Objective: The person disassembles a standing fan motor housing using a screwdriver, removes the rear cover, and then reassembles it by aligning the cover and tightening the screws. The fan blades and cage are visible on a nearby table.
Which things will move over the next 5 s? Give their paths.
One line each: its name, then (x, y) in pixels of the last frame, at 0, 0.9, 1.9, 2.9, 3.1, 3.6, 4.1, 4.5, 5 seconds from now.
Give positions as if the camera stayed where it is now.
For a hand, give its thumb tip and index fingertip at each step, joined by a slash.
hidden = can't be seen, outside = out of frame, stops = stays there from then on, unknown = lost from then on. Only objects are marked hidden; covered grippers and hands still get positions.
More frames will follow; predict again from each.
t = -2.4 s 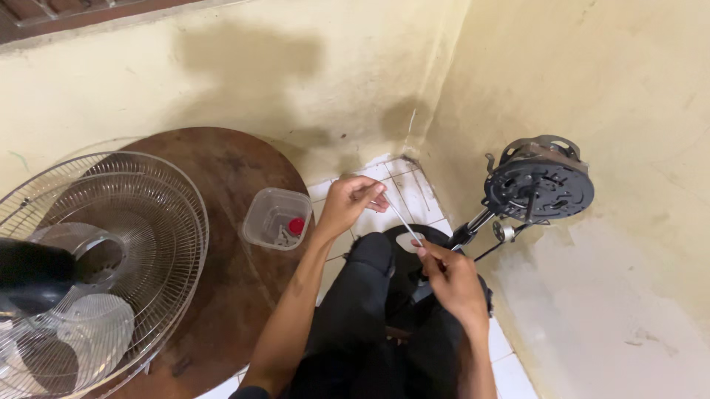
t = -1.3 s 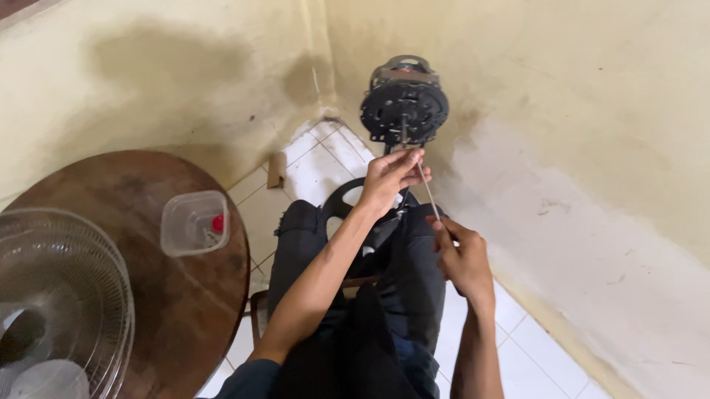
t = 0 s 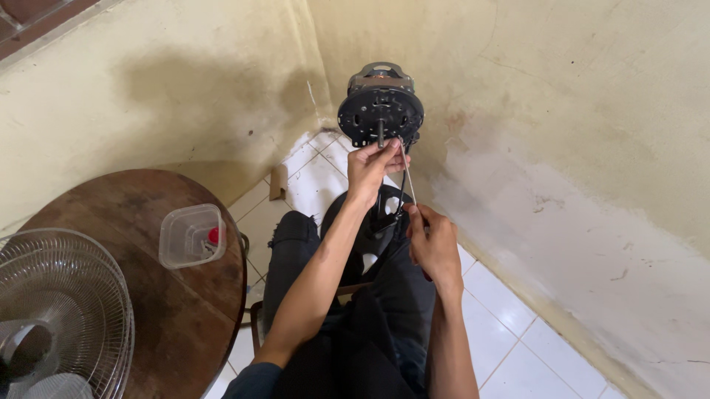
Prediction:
red-handled screwdriver: (415, 204) (408, 206) (405, 204) (407, 203) (407, 202) (409, 199) (411, 198) (415, 199) (432, 195)
left hand: (394, 142)/(400, 142) (393, 139)/(396, 144) (392, 136)/(399, 142) (401, 156)/(407, 157) (401, 154)/(407, 155) (403, 152)/(409, 153) (407, 151)/(411, 154) (409, 150)/(413, 153) (413, 147)/(416, 153)
right hand: (412, 208)/(403, 210) (406, 200)/(392, 211) (405, 197)/(389, 208) (398, 202)/(397, 205) (399, 204)/(396, 203) (406, 201)/(395, 201) (412, 200)/(397, 199) (404, 205)/(399, 203) (438, 220)/(444, 207)

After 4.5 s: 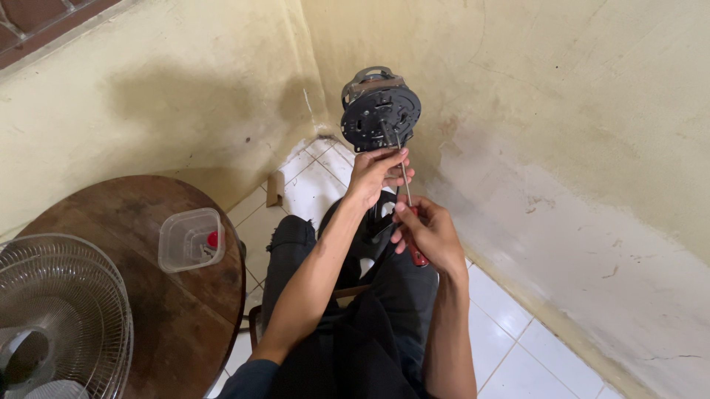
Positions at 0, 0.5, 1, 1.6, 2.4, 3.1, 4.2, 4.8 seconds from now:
red-handled screwdriver: (409, 199) (426, 195) (429, 189) (434, 182) (424, 192) (424, 190) (440, 181) (438, 181)
left hand: (403, 152)/(407, 154) (407, 149)/(411, 154) (410, 159)/(416, 162) (384, 140)/(402, 149) (381, 143)/(387, 150) (408, 156)/(416, 157) (418, 160)/(423, 154) (419, 163)/(420, 149)
right hand: (399, 204)/(394, 203) (432, 219)/(438, 206) (432, 217)/(446, 205) (441, 214)/(455, 201) (431, 208)/(432, 222) (420, 227)/(438, 210) (468, 211)/(475, 199) (463, 205)/(478, 191)

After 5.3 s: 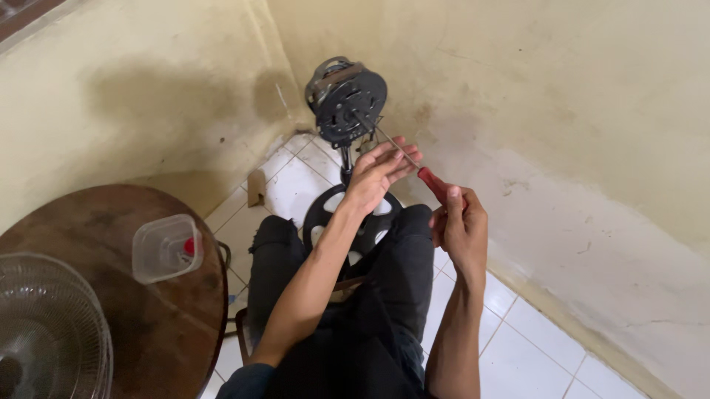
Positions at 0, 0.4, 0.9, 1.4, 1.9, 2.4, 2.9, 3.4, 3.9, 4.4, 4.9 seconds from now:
red-handled screwdriver: (415, 165) (413, 166) (419, 161) (418, 156) (412, 160) (388, 184) (382, 182) (380, 186) (380, 189) (373, 187) (371, 186)
left hand: (396, 157)/(401, 144) (397, 155)/(402, 142) (407, 147)/(406, 141) (402, 147)/(407, 147) (370, 122)/(382, 116) (355, 128)/(361, 146) (350, 126)/(353, 142) (348, 129)/(349, 142) stops
right hand: (452, 190)/(437, 194) (449, 183)/(440, 184) (446, 180)/(452, 174) (457, 162)/(445, 177) (426, 180)/(437, 174) (389, 205)/(398, 200) (387, 199)/(383, 208) (397, 197)/(383, 204) (383, 196)/(376, 204) (380, 193)/(369, 206) (379, 193)/(369, 206)

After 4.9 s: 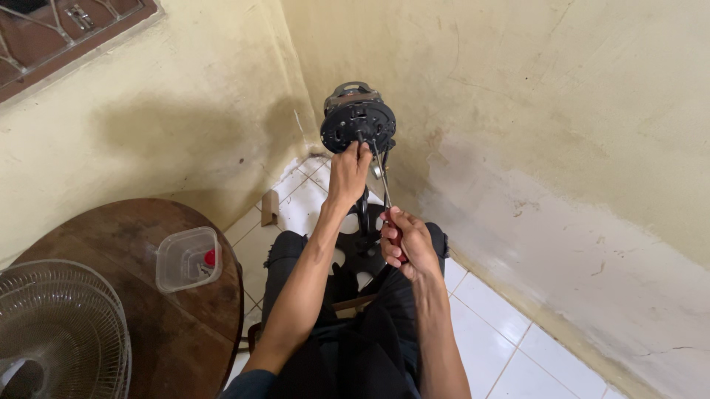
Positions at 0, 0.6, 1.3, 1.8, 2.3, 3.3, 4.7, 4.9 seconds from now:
red-handled screwdriver: (388, 199) (399, 201) (387, 203) (385, 204) (393, 219) (374, 196) (380, 187) (383, 192)
standing fan with exposed motor: (357, 121) (361, 123) (359, 123) (358, 122) (369, 123) stops
left hand: (365, 144)/(364, 159) (369, 146)/(368, 159) (368, 147)/(364, 160) (366, 147)/(364, 159) (379, 151)/(372, 170) (364, 150)/(375, 152) (345, 124)/(343, 109) (354, 131)/(350, 120)
right hand: (395, 207)/(386, 218) (409, 215)/(401, 214) (388, 205)/(378, 211) (390, 207)/(379, 211) (402, 212)/(394, 209) (370, 220)/(374, 199) (381, 215)/(389, 205) (383, 214)/(391, 205)

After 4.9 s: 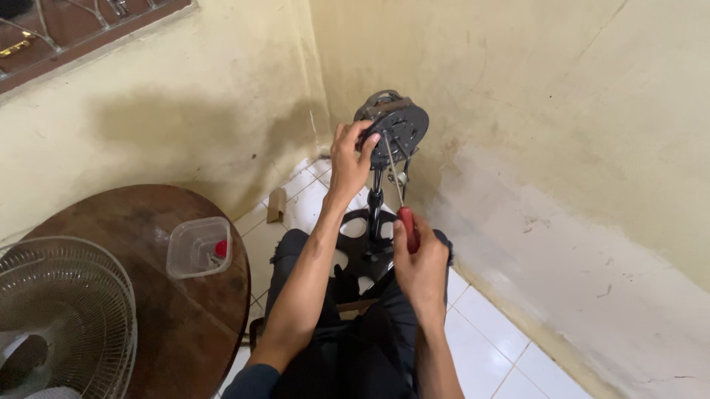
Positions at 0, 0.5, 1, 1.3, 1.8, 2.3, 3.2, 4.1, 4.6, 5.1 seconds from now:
red-handled screwdriver: (401, 201) (411, 201) (426, 192) (428, 193) (422, 201) (419, 203) (421, 200) (426, 197) (423, 197) (417, 196)
left hand: (374, 137)/(371, 125) (372, 144)/(370, 131) (371, 140)/(369, 127) (370, 140)/(367, 126) (381, 141)/(371, 134) (378, 138)/(369, 141) (382, 146)/(369, 141) (379, 145)/(372, 121) (374, 144)/(369, 125) (374, 144)/(369, 129)
right hand: (400, 222)/(408, 214) (416, 221)/(419, 218) (435, 203)/(426, 217) (441, 202)/(428, 214) (424, 216)/(433, 213) (422, 212)/(427, 225) (424, 216)/(434, 212) (433, 215)/(439, 202) (429, 214)/(436, 200) (424, 215)/(431, 204)

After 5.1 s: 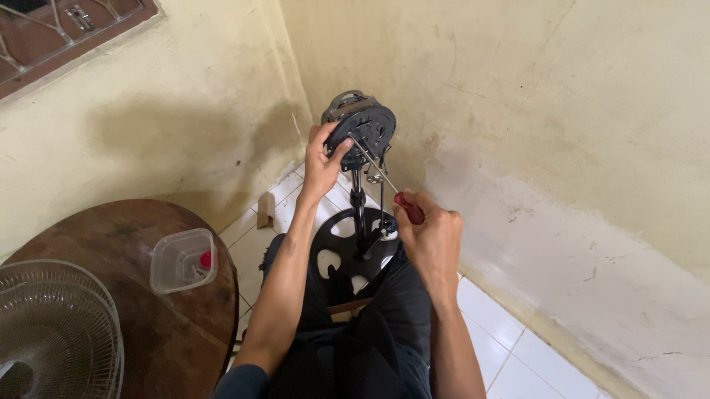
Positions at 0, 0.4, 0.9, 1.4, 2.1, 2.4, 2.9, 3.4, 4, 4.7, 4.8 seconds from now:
red-handled screwdriver: (393, 187) (400, 187) (284, 210) (251, 231) (226, 229) (213, 230) (218, 249) (210, 259) (14, 371) (33, 298) (82, 272)
standing fan with exposed motor: (359, 130) (351, 124) (256, 131) (256, 131) (256, 131) (256, 131) (256, 131) (256, 131) hidden hidden hidden
left hand: (351, 141)/(345, 126) (347, 143)/(339, 119) (225, 189)/(232, 183) (192, 236)/(187, 224) (164, 233)/(161, 224) (152, 233)/(152, 224) (156, 239)/(168, 226) (124, 322)/(106, 302) outside (12, 346)/outside (30, 327)/outside
right hand: (400, 206)/(407, 195) (406, 202)/(417, 200) (291, 223)/(301, 210) (261, 239)/(266, 222) (239, 239)/(246, 224) (222, 237)/(227, 219) (238, 264)/(249, 251) (204, 282)/(212, 279) (17, 388)/(20, 378) (24, 335)/(24, 298) (72, 312)/(79, 275)

